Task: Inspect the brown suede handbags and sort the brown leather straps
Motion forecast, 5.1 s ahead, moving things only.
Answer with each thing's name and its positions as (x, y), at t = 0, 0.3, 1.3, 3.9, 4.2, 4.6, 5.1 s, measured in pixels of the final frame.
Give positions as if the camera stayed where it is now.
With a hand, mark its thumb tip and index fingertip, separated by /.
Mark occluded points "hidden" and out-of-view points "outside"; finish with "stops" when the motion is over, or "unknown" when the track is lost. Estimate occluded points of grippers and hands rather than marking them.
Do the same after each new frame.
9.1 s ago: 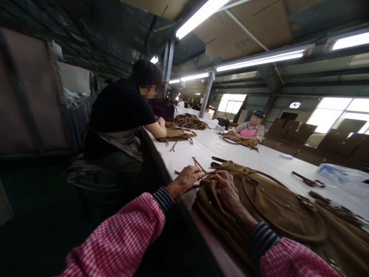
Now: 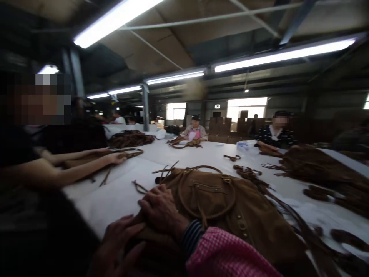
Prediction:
brown suede handbag: (222, 219) (219, 221) (203, 216) (211, 210) (219, 211) stops
left hand: (141, 242)/(144, 227) (146, 234)/(147, 236) (138, 236)/(142, 229) unknown
right hand: (136, 205)/(142, 210) (146, 200)/(150, 212) (143, 204)/(150, 211) (137, 235)/(140, 219) (139, 237)/(141, 218) (140, 235)/(142, 218) (142, 235)/(143, 216)

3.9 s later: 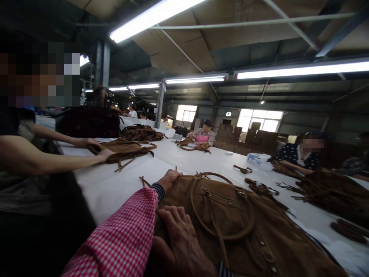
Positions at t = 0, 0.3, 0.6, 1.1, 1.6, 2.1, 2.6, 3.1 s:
brown suede handbag: (234, 227) (235, 228) (234, 229) (235, 228) (234, 232) (233, 229) (235, 232) (239, 238)
right hand: (149, 239)/(152, 220) (150, 241)/(153, 219) (151, 239)/(154, 219) (153, 240)/(155, 217) (152, 238)/(153, 218) (156, 236)/(156, 231) (147, 250)/(147, 229) (146, 249)/(157, 242)

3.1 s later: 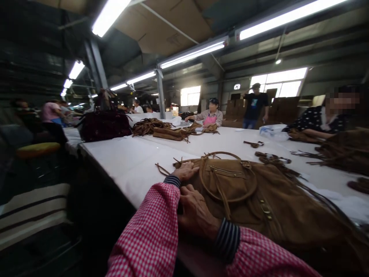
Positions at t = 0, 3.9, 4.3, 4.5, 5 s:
brown suede handbag: (242, 202) hidden (233, 195) (221, 194) (242, 196)

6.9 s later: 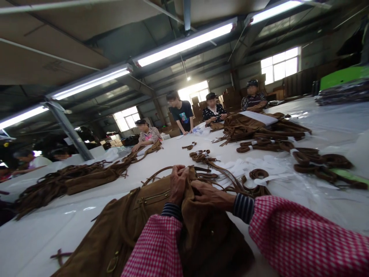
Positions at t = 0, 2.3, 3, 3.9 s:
brown suede handbag: (156, 231) (152, 221) (150, 227) (152, 226)
left hand: (189, 169)/(186, 170) (176, 170)/(174, 178) (180, 169)/(181, 176) (193, 174)/(193, 176)
right hand: (189, 198)/(187, 194) (181, 170)/(182, 174) (188, 176)/(191, 176) (205, 185)/(199, 179)

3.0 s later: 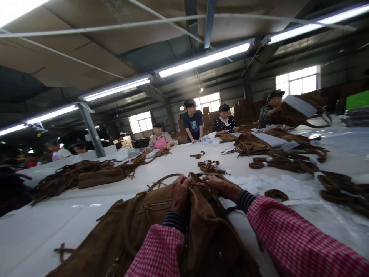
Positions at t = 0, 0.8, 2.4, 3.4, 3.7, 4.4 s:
brown suede handbag: (155, 235) (157, 234) (158, 221) (167, 253) (170, 251) (169, 265)
left hand: (190, 177)/(190, 184) (203, 184)/(202, 186) (203, 178)/(203, 184) (211, 227)/(205, 198) (211, 233)/(219, 207) (214, 239)/(219, 221)
right hand: (197, 185)/(200, 186) (215, 197)/(209, 190) (205, 213)/(198, 214) (228, 212)/(216, 219) unknown

